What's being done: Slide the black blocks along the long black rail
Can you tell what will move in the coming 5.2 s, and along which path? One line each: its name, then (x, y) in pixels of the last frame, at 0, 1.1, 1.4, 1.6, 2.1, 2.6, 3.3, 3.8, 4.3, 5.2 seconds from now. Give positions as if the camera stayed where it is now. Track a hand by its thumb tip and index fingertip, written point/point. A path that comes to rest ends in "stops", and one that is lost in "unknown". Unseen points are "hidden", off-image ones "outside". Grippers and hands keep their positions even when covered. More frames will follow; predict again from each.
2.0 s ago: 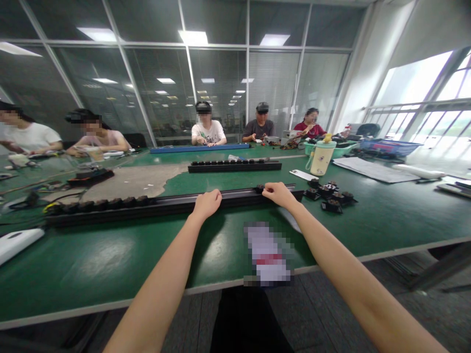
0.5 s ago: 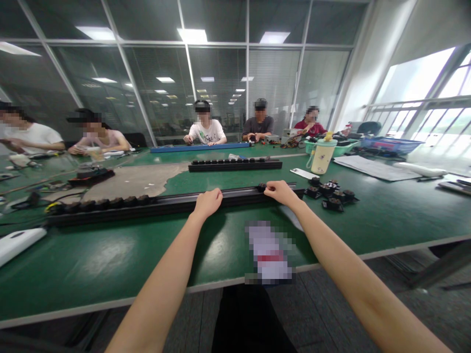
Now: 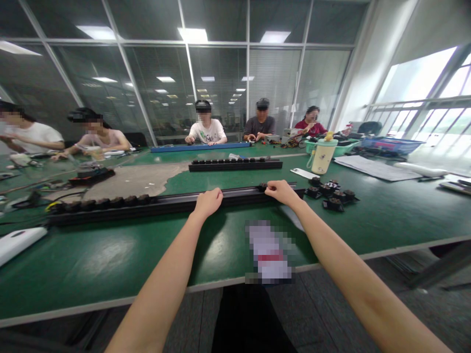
right hand: (268, 191)/(273, 193) (269, 189)/(274, 193) (268, 186)/(271, 191) (262, 186)/(270, 186) (262, 188)/(269, 187) (262, 188)/(266, 185) (262, 188)/(266, 185) (264, 187)/(267, 186) stops

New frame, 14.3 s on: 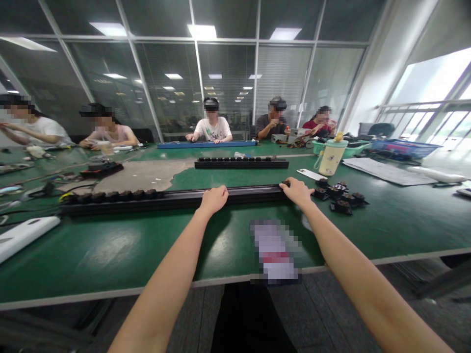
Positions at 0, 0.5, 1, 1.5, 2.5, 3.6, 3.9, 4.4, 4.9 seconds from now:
small black block: (287, 183) (291, 183) (291, 183) (291, 184) (294, 183) (296, 183) stops
right hand: (281, 184)/(285, 184) (287, 185)/(290, 184) (287, 185)/(291, 184) (284, 185)/(296, 187) (288, 185)/(299, 187) (290, 184)/(300, 187) (290, 184)/(300, 188) stops

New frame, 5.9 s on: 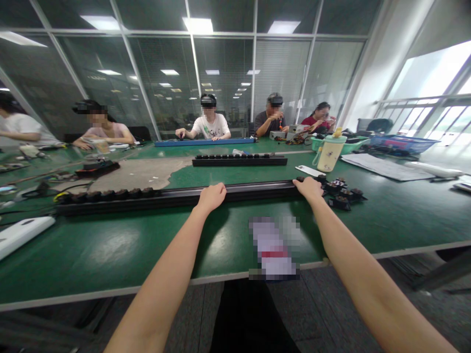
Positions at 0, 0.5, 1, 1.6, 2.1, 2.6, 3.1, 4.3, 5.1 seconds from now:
small black block: (300, 179) (303, 179) (305, 179) (306, 179) (307, 179) (308, 179) (309, 179) (314, 180) (319, 178)
right hand: (294, 180)/(304, 183) (296, 180)/(306, 183) (298, 180)/(308, 183) (299, 181)/(309, 182) (299, 180)/(309, 183) (301, 180)/(310, 183) (302, 180)/(311, 183) (307, 179)/(316, 181) (312, 185)/(320, 182)

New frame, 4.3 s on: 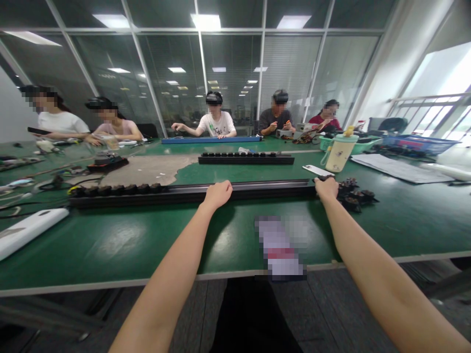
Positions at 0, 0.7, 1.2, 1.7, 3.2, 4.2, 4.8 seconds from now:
left hand: (229, 187)/(231, 191) (229, 187)/(231, 191) (214, 178)/(216, 178) (182, 185)/(165, 176) (178, 186)/(162, 184) (178, 186)/(163, 184) (181, 186)/(167, 183)

